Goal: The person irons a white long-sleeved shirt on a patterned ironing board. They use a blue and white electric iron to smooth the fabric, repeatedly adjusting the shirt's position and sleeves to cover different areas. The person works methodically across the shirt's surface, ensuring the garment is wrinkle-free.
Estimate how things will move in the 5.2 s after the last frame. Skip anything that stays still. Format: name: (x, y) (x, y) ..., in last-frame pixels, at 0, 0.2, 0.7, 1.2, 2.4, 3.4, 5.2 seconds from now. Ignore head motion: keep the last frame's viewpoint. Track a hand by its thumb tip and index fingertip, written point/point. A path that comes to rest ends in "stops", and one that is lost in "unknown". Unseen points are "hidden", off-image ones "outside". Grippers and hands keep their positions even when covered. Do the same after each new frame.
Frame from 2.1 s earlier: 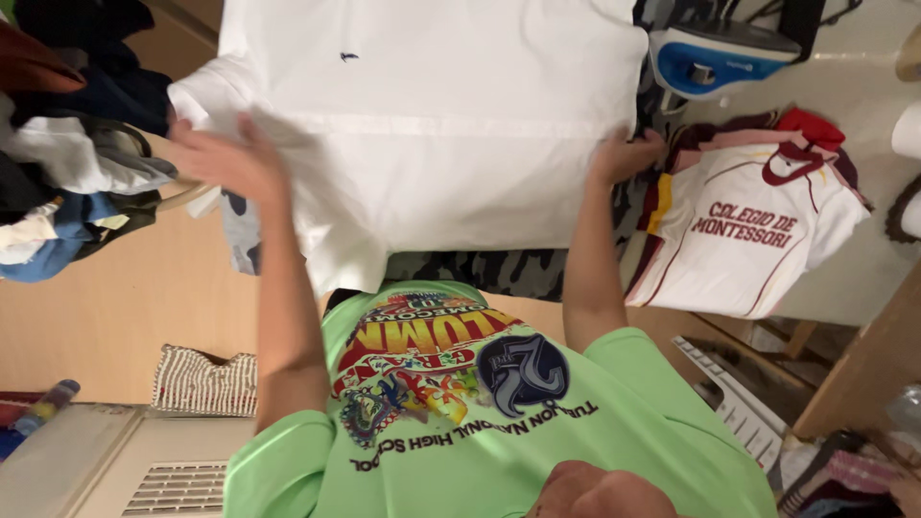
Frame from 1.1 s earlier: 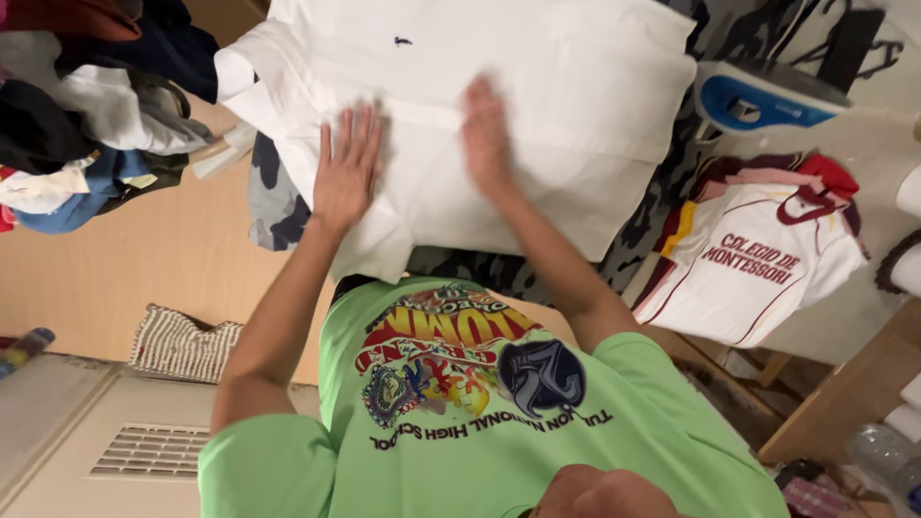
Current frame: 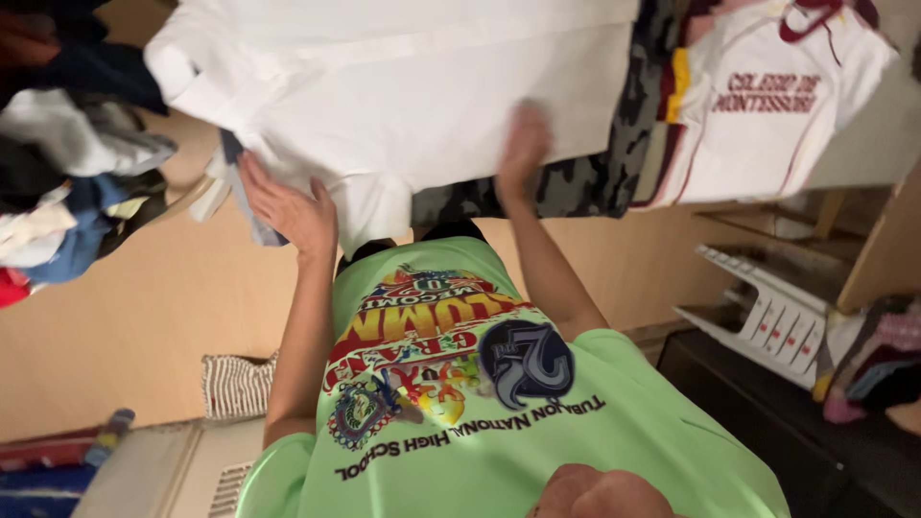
white collared shirt: (403, 72) (403, 58) (403, 9) outside outside outside (394, 18)
left hand: (323, 179)/(257, 156) (396, 131)/(361, 83) (507, 49)/outside outside outside unknown
right hand: (515, 132)/(525, 115) (596, 118)/(608, 127) outside outside outside outside unknown

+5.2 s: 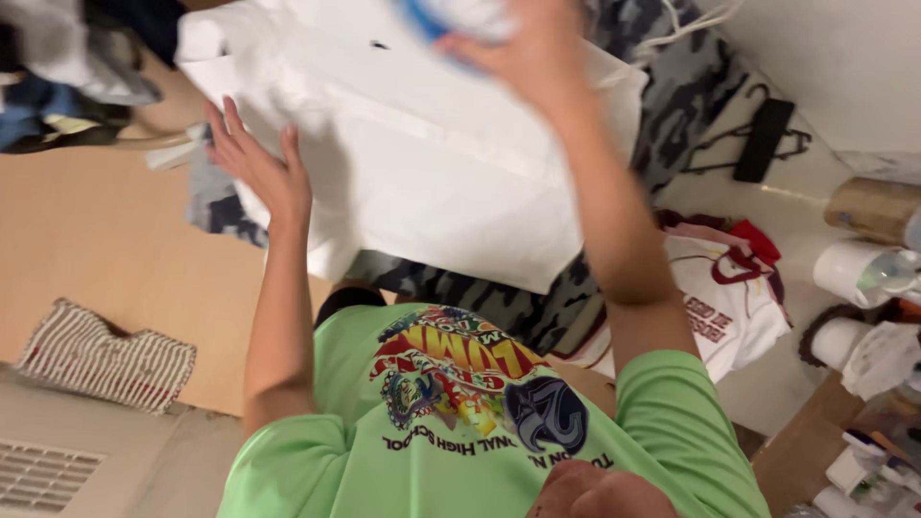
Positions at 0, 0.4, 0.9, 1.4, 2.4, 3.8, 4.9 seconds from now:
white collared shirt: (417, 129) (429, 117) (418, 119) (424, 120) (426, 121) (424, 119) (438, 126)
blue and white electric iron: hidden (409, 146) (362, 140) (373, 144) (355, 143) (354, 125) (412, 187)
left hand: (292, 126)/(229, 102) (266, 116)/(228, 106) (273, 105)/(216, 73) (268, 86)/(251, 76) (270, 136)/(266, 144) (259, 149)/(257, 156) (289, 192)/(260, 192)

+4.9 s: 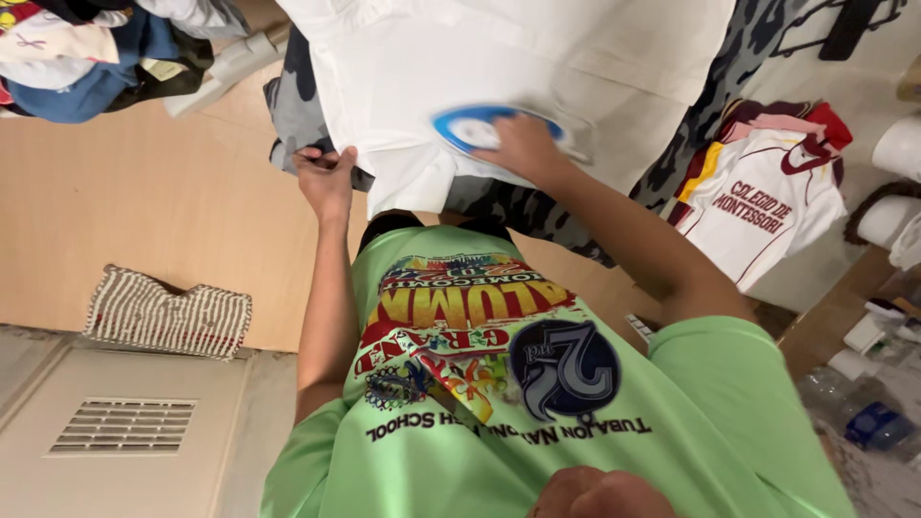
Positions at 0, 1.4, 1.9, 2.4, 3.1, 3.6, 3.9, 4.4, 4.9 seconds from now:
white collared shirt: (504, 58) (504, 58) (504, 58) (497, 29) (501, 20) (509, 28) (509, 22) (512, 10) (508, 13)
blue and white electric iron: (501, 132) (451, 70) outside outside outside outside outside outside outside
left hand: (349, 148)/(318, 152) (347, 148)/(316, 153) outside outside outside outside outside outside outside
right hand: (467, 156)/(499, 136) (421, 101)/(444, 77) (515, 2)/outside outside outside outside outside outside outside

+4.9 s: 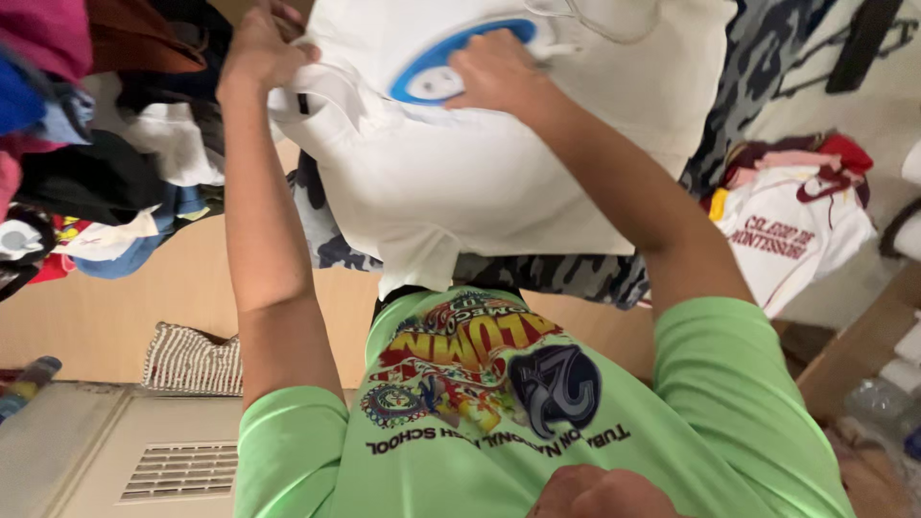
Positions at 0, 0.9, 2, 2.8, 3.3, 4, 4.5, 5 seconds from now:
white collared shirt: (497, 122) (494, 115) (483, 132) (473, 125) (473, 125) (473, 125) (456, 114) (514, 119)
blue and white electric iron: (463, 63) (404, 31) (543, 109) (613, 146) (680, 162) (715, 75) (684, 111) (731, 43)
left hand: (315, 52)/(292, 20) (302, 52)/(269, 20) (322, 33)/(301, 14) (543, 171)/(522, 120) (591, 194)/(583, 139) (599, 161)/(594, 130) (683, 9)/outside outside
right hand: (452, 113)/(470, 74) (386, 60)/(417, 35) (526, 142)/(552, 114) (593, 158)/(624, 145) (657, 165)/(688, 161) (677, 91)/(712, 82) (650, 125)/(679, 121) (701, 51)/(732, 49)

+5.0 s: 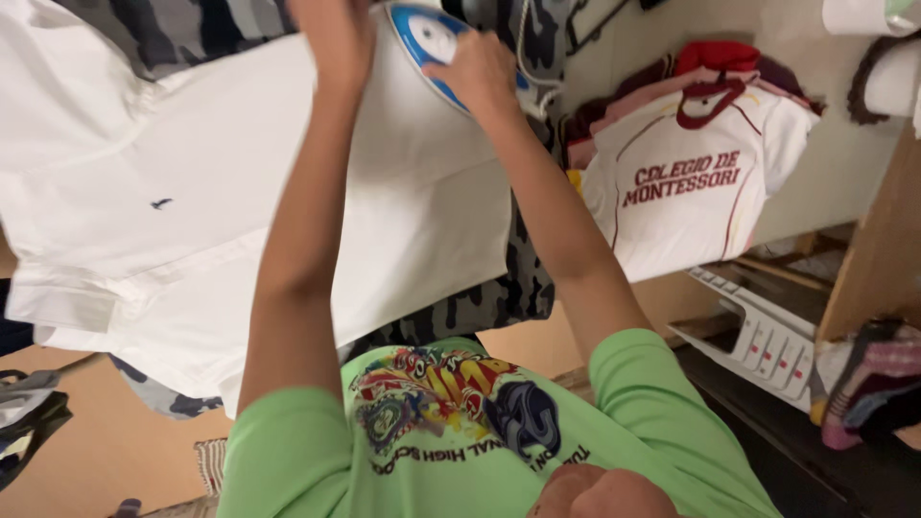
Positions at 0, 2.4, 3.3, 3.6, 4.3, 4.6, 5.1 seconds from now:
blue and white electric iron: (452, 58) (274, 111) (503, 38) (366, 165) (419, 182) (541, 116) (432, 231)
right hand: (425, 79)/(461, 60) (251, 140)/(273, 108) (477, 64)/(510, 34) (352, 197)/(372, 172) (407, 203)/(427, 181) (512, 138)/(541, 123) (422, 260)/(434, 237)

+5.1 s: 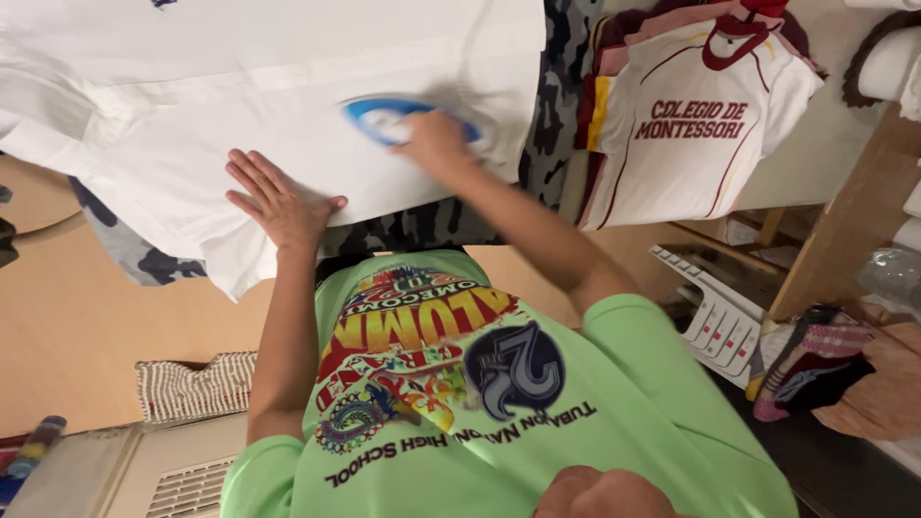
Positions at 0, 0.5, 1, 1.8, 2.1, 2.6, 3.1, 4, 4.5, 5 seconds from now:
white collared shirt: (281, 86) (281, 86) (281, 86) (281, 86) (281, 86) (326, 120) (341, 114) (322, 66) hidden hidden
blue and white electric iron: (410, 124) (460, 118) (474, 133) (525, 150) (426, 173) (365, 184) (512, 148) (242, 136) (241, 109) (240, 112)
left hand: (348, 198)/(243, 156) (346, 204)/(244, 163) (340, 204)/(244, 166) (327, 208)/(243, 174) (345, 231)/(342, 219) (195, 221)/(178, 234) (196, 207)/(184, 215) (172, 204)/(169, 213) unknown
right hand: (395, 154)/(411, 132) (449, 135)/(475, 117) (462, 167)/(475, 143) (505, 183)/(526, 160) (429, 203)/(445, 179) (369, 216)/(383, 191) (490, 177)/(517, 148) (232, 165)/(246, 129) (227, 138)/(251, 107) (225, 138)/(251, 111)

